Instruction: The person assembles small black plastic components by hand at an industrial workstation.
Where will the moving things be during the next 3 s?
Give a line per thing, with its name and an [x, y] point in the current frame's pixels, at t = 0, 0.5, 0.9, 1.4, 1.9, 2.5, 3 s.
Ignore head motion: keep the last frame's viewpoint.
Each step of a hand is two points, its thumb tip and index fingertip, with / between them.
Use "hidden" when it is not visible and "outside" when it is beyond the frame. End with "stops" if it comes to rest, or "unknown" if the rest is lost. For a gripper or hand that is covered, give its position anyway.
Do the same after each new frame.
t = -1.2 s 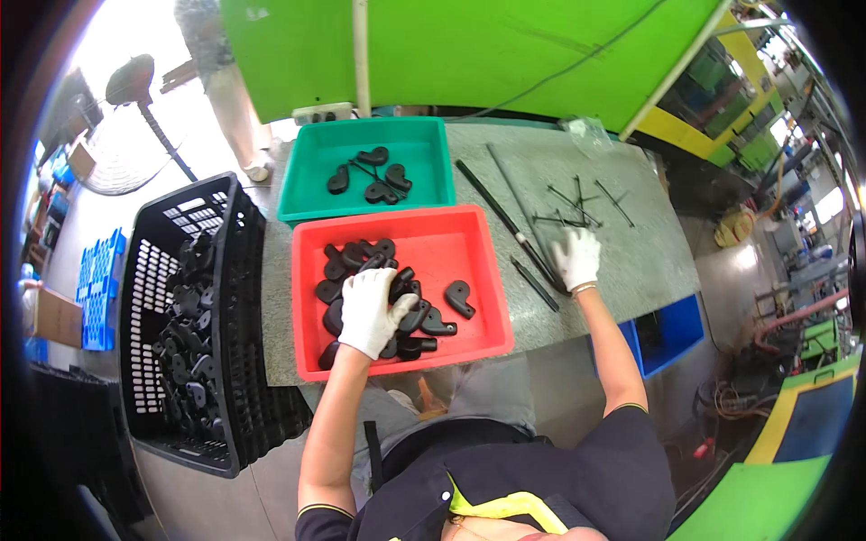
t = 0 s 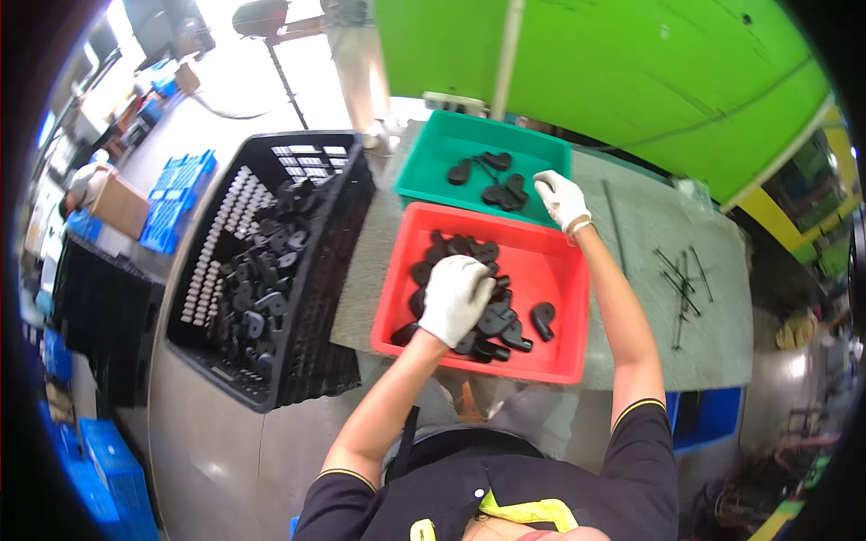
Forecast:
black plastic parts on a sprue: [492, 180] [503, 171] [511, 214] [507, 277] [503, 280] [506, 267] [503, 272]
left hand: [491, 282]/[487, 273] [507, 275]/[500, 265] [504, 258]/[439, 222] [525, 302]/[510, 243] [526, 296]/[514, 243] [507, 260]/[492, 231] [498, 261]/[494, 245]
right hand: [538, 182]/[537, 181] [514, 166]/[522, 166] [545, 213]/[542, 209] [546, 267]/[540, 261] [543, 264]/[537, 265] [540, 252]/[535, 250] [540, 259]/[537, 263]

